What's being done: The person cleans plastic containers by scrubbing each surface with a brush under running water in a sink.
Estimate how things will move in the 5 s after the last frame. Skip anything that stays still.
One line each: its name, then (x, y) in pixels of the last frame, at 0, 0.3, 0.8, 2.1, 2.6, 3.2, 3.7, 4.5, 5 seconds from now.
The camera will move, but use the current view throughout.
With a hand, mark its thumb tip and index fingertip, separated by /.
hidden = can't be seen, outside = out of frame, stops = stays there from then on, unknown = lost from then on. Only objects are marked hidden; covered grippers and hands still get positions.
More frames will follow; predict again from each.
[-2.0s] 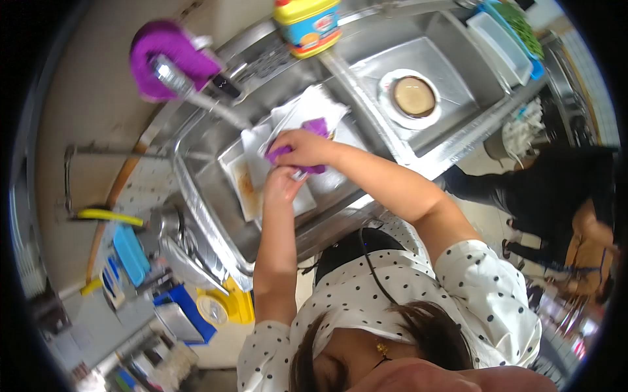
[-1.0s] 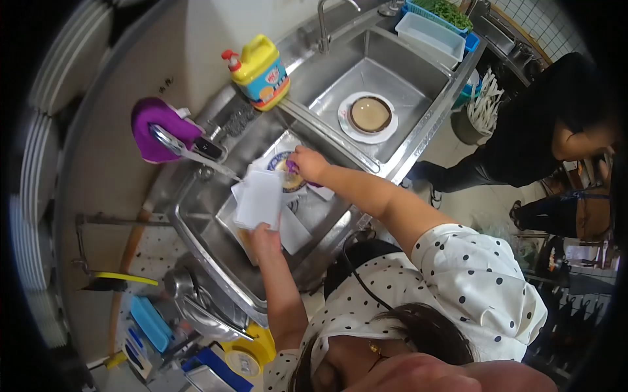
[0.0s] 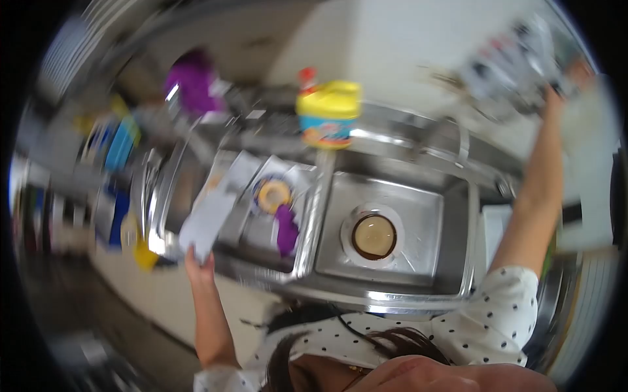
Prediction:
white rectangular plastic tray: (207, 222) (190, 242) (203, 218) (224, 194) (232, 194) (235, 186) (214, 191) (208, 197) (205, 199)
light blue scrub brush: hidden hidden hidden (220, 190) (209, 184) (243, 180) (236, 183) (217, 184) (232, 190)
left hand: (191, 245)/(193, 242) (179, 265)/(179, 260) (194, 237)/(190, 230) (211, 202)/(221, 185) (209, 199)/(227, 185) (216, 198)/(233, 180) (209, 207)/(220, 183) (200, 212)/(212, 192) (194, 217)/(207, 196)
right hand: (535, 80)/(546, 80) (539, 66)/(545, 71) unknown

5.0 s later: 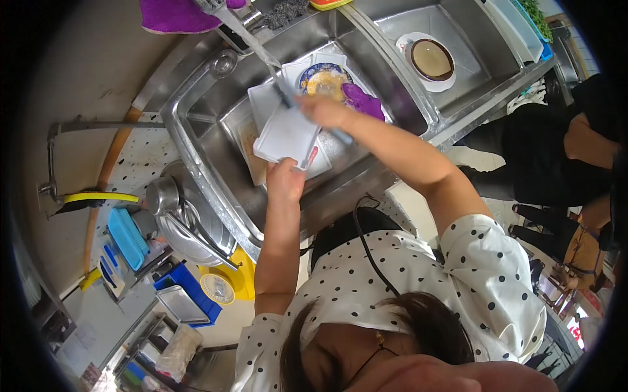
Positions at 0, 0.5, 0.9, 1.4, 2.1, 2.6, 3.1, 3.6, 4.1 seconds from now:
white rectangular plastic tray: (289, 135) (294, 127) (295, 125) (292, 122) (279, 126) (253, 93) (269, 85) (311, 86) (286, 108)
light blue scrub brush: (299, 105) (327, 81) (325, 71) (291, 119) (316, 91) (281, 133) (288, 119) (367, 51) (295, 80)
left hand: (297, 165)/(284, 133) (295, 164)/(282, 129) (296, 168)/(282, 130) (296, 157)/(284, 125) (281, 159)/(264, 128) (247, 117)/(245, 108) (241, 111)/(255, 97) (286, 113)/(290, 107) (271, 106)/(289, 93)
right hand: (303, 109)/(296, 99) (327, 91)/(324, 82) (337, 84)/(327, 72) (311, 126)/(293, 117) (330, 102)/(318, 90) (298, 152)/(286, 133) (313, 139)/(297, 120) (359, 51)/(361, 40) (311, 117)/(303, 72)

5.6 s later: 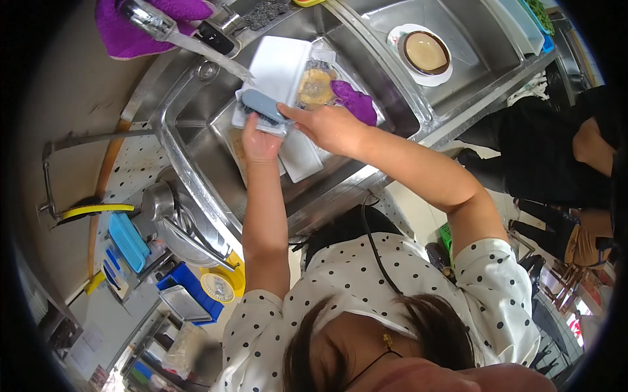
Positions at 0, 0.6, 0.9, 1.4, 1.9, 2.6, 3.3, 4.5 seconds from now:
white rectangular plastic tray: (273, 83) (267, 85) (268, 83) (275, 94) (282, 110) (326, 76) (427, 46) (404, 28)
white rectangular plastic tray: (246, 107) (246, 107) (246, 107) (246, 107) (246, 107) (254, 110) (259, 112) (280, 110)
light blue scrub brush: (275, 111) (293, 112) (287, 126) (348, 41) (311, 74) (365, 21) (445, 78) (271, 127)
left hand: (249, 109)/(260, 95) (231, 107)/(251, 89) (235, 108)/(253, 93) (265, 135)/(262, 106) (281, 138)/(277, 107) (257, 101)/(260, 91) (261, 139)/(258, 143) (276, 143)/(269, 118)
right hand: (305, 125)/(287, 106) (320, 136)/(303, 114) (322, 141)/(302, 120) (357, 61)/(350, 42) (340, 98)/(322, 76) (376, 61)/(376, 32) (448, 63)/(448, 68) (305, 136)/(286, 121)

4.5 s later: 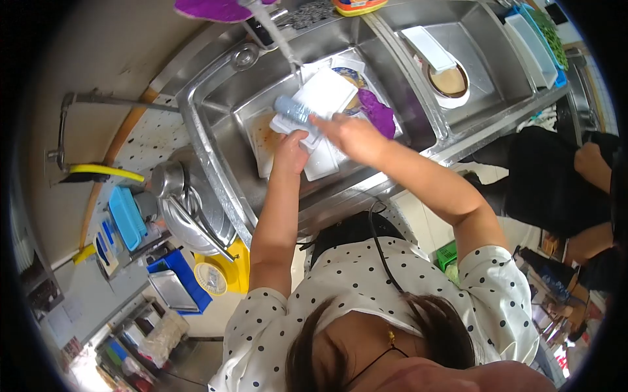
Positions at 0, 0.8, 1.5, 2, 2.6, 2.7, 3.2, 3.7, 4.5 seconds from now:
white rectangular plastic tray: (315, 104) (324, 98) (321, 90) (318, 82) (303, 80) (302, 71) (310, 88) (308, 79) (295, 86)
light blue scrub brush: (305, 118) (322, 100) (356, 80) (347, 71) (332, 73) (320, 92) (313, 87) (306, 90) (295, 117)
left hand: (305, 135)/(301, 111) (313, 129)/(310, 104) (317, 107)/(312, 107) (320, 96)/(318, 85) (307, 91)/(303, 77) (304, 88)/(300, 75) (308, 96)/(306, 86) (298, 107)/(295, 96) (260, 106)/(277, 99)
right hand: (335, 132)/(320, 115) (345, 120)/(335, 104) (370, 99)/(359, 83) (373, 96)/(357, 75) (367, 99)/(343, 74) (359, 113)/(335, 91) (345, 110)/(321, 87) (326, 112)/(314, 93) (327, 126)/(309, 109)

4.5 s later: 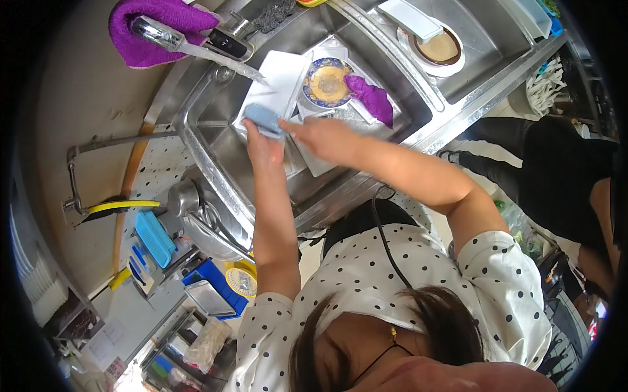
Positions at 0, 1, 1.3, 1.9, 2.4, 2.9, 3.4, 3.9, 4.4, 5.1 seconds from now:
white rectangular plastic tray: (273, 91) (289, 82) (286, 85) (287, 105) (268, 86) (281, 86) (280, 86) (278, 90) (275, 84) (267, 110)
light blue scrub brush: (274, 123) (312, 75) (322, 61) (308, 71) (293, 65) (306, 74) (299, 86) (300, 76) (302, 64) (317, 82)
left hand: (242, 119)/(259, 108) (266, 110)/(271, 102) (266, 115)/(270, 109) (282, 135)/(255, 127) (276, 94)/(269, 85) (287, 93)/(282, 85) (286, 90)/(281, 84) (284, 87)/(280, 85) (277, 96)/(271, 87) (243, 135)/(243, 122)
right hand: (308, 126)/(286, 112) (337, 99)/(318, 78) (341, 87)/(331, 64) (298, 93)/(298, 60) (315, 90)/(300, 68) (326, 97)/(310, 80) (340, 106)/(311, 92) (337, 99)/(308, 83) (326, 93)/(308, 73) (308, 103)/(313, 77)

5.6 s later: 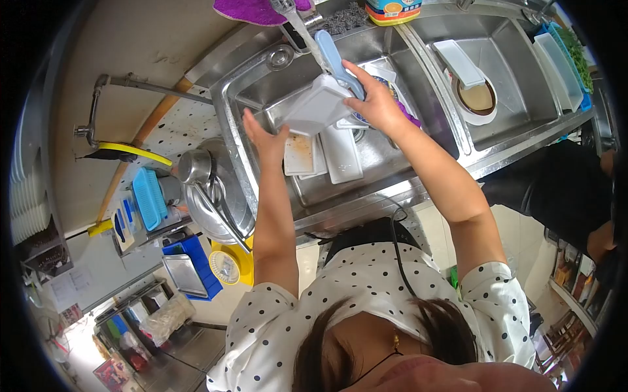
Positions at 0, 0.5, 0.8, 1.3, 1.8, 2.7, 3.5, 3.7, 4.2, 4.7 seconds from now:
white rectangular plastic tray: (316, 106) (336, 85) (329, 84) (326, 94) (344, 106) (333, 99) (351, 100) (359, 99) (354, 89) (338, 91)
light blue scrub brush: (341, 69) (367, 63) (363, 84) (350, 94) (374, 102) (370, 83) (364, 92) (345, 119) (341, 127) (391, 81)
left hand: (289, 124)/(254, 106) (334, 101)/(329, 88) (331, 92)/(325, 84) (328, 101)/(324, 91) (331, 120)/(321, 101) (307, 111)/(320, 101) (318, 110)/(335, 101) (316, 108)/(339, 100) (300, 101)/(334, 90) (307, 107)/(323, 98)
right hand: (348, 103)/(345, 63) (367, 100)/(365, 66) (382, 117)/(369, 96) (377, 122)/(366, 100) (356, 111)/(370, 96) (380, 97)/(374, 84) (376, 105)/(369, 92) (364, 132)/(355, 120) (364, 143)/(351, 130) (411, 96)/(400, 83)

